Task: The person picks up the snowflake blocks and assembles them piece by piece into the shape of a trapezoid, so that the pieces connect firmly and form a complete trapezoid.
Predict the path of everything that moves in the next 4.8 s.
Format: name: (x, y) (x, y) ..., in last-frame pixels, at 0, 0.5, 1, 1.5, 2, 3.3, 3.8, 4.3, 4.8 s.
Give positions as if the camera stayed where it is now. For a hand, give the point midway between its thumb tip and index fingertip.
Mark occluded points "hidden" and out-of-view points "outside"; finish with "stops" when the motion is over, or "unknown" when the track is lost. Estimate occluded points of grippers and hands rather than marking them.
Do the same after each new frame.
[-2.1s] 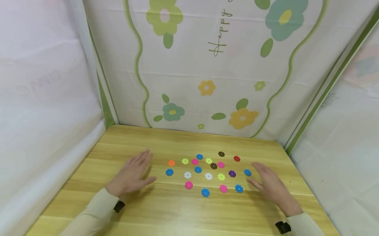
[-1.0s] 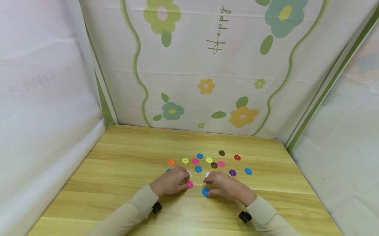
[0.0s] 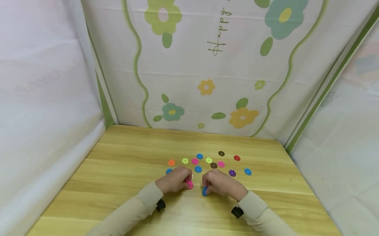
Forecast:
pink snowflake block: (190, 185) (188, 182) (192, 176) (194, 177) (194, 179) (171, 177) (172, 179) (177, 179) (180, 180)
blue snowflake block: (205, 191) (204, 179) (203, 172) (201, 174) (200, 176) (176, 173) (177, 174) (182, 175) (185, 175)
left hand: (190, 187) (187, 182) (191, 176) (193, 177) (194, 179) (169, 177) (170, 178) (175, 179) (178, 178)
right hand: (205, 194) (205, 181) (205, 175) (203, 176) (202, 178) (189, 177) (189, 180) (193, 174) (195, 172)

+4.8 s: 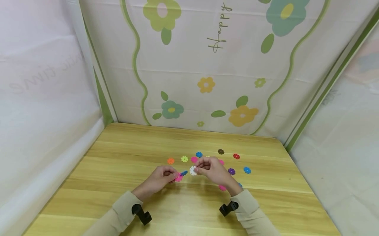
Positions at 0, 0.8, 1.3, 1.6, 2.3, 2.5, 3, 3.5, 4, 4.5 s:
pink snowflake block: (179, 178) (181, 179) (184, 179) (184, 180) (184, 179) (185, 180) (184, 181) (181, 187) (171, 191) (160, 192)
blue snowflake block: (184, 174) (187, 176) (190, 176) (190, 177) (190, 177) (190, 177) (190, 178) (185, 183) (175, 185) (164, 186)
white snowflake block: (193, 170) (193, 174) (195, 174) (195, 174) (195, 174) (195, 174) (194, 175) (190, 178) (179, 179) (168, 180)
left hand: (177, 176) (181, 179) (183, 179) (183, 180) (183, 179) (184, 179) (184, 180) (187, 178) (177, 181) (166, 181)
right hand: (194, 171) (193, 174) (194, 173) (194, 174) (194, 174) (195, 174) (194, 174) (188, 177) (180, 172) (168, 174)

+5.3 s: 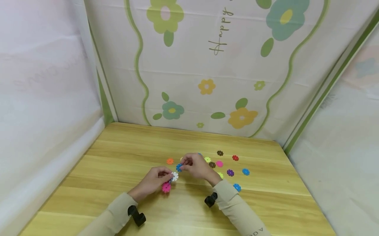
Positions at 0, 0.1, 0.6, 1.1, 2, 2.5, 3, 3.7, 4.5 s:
pink snowflake block: (166, 187) (168, 188) (176, 187) (177, 187) (178, 187) (175, 184) (168, 185) (168, 186) (173, 186)
blue snowflake block: (171, 182) (173, 181) (180, 180) (181, 181) (182, 181) (179, 177) (171, 179) (170, 179) (176, 179)
white snowflake block: (175, 176) (176, 176) (184, 175) (185, 176) (187, 176) (183, 172) (175, 173) (175, 174) (180, 174)
blue snowflake block: (179, 168) (182, 167) (190, 167) (191, 169) (189, 170) (185, 167) (177, 167) (176, 168) (182, 168)
orange snowflake block: (170, 161) (170, 161) (170, 161) (170, 161) (170, 161) (170, 161) (170, 161) (171, 160) (189, 159)
left hand: (173, 177) (174, 176) (182, 176) (184, 177) (186, 177) (181, 173) (173, 174) (172, 174) (178, 174)
right hand: (180, 169) (183, 168) (191, 167) (191, 169) (190, 171) (187, 168) (175, 163) (170, 164) (189, 159)

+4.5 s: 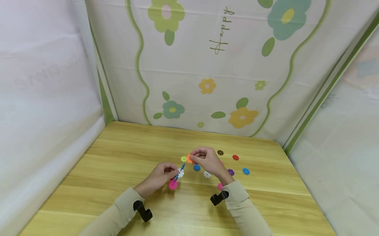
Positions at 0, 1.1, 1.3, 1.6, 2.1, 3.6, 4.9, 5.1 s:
pink snowflake block: (173, 185) (174, 186) (177, 186) (180, 187) (181, 193) stops
blue snowflake block: (176, 178) (178, 180) (181, 180) (184, 181) (183, 186) (180, 184) (185, 186) (182, 184)
white snowflake block: (181, 173) (183, 175) (186, 175) (188, 176) (185, 180) (181, 177) (186, 179) (183, 177)
blue snowflake block: (182, 167) (186, 169) (189, 170) (191, 170) (188, 174) (182, 170) (187, 172) (184, 170)
orange snowflake block: (189, 159) (189, 165) (192, 164) (194, 165) (191, 167) (183, 163) (189, 166) (186, 164)
yellow snowflake block: (184, 159) (184, 159) (184, 159) (184, 159) (184, 159) (192, 155) (192, 162) (189, 160)
left hand: (178, 173) (182, 176) (185, 177) (189, 171) (190, 170) (183, 166) (188, 167) (185, 166)

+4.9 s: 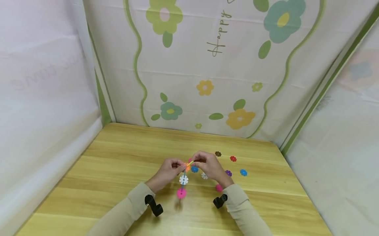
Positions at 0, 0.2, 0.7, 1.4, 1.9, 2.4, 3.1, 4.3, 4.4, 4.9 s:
pink snowflake block: (181, 193) (179, 192) (176, 192) (177, 193) (178, 194) (178, 194) (179, 193) (186, 197) stops
blue snowflake block: (185, 173) (182, 171) (178, 172) (180, 172) (180, 173) (181, 174) (182, 173) (181, 178) stops
orange snowflake block: (187, 167) (184, 165) (180, 166) (181, 166) (182, 167) (182, 168) (183, 168) (179, 172) stops
yellow snowflake block: (190, 163) (187, 161) (184, 162) (185, 162) (186, 163) (187, 164) (187, 164) (181, 167) stops
right hand: (191, 164) (192, 162) (190, 161) (192, 162) (196, 156) (192, 159) (190, 159) (193, 173) (193, 173) (195, 163)

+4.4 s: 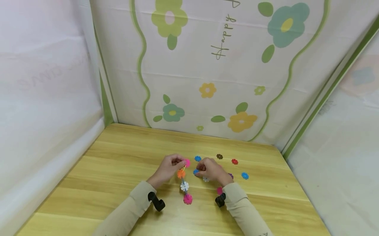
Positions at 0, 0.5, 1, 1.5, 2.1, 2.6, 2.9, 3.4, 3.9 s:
blue snowflake block: (196, 172) (196, 165) (196, 158) (194, 160) (192, 159) stops
blue snowflake block: (198, 159) (198, 159) (198, 159) (198, 159) (198, 159) (198, 159) (198, 159) (202, 152) (201, 152)
right hand: (195, 175) (197, 165) (197, 158) (195, 159) (195, 157) (197, 158) (198, 160) (202, 156) (200, 154)

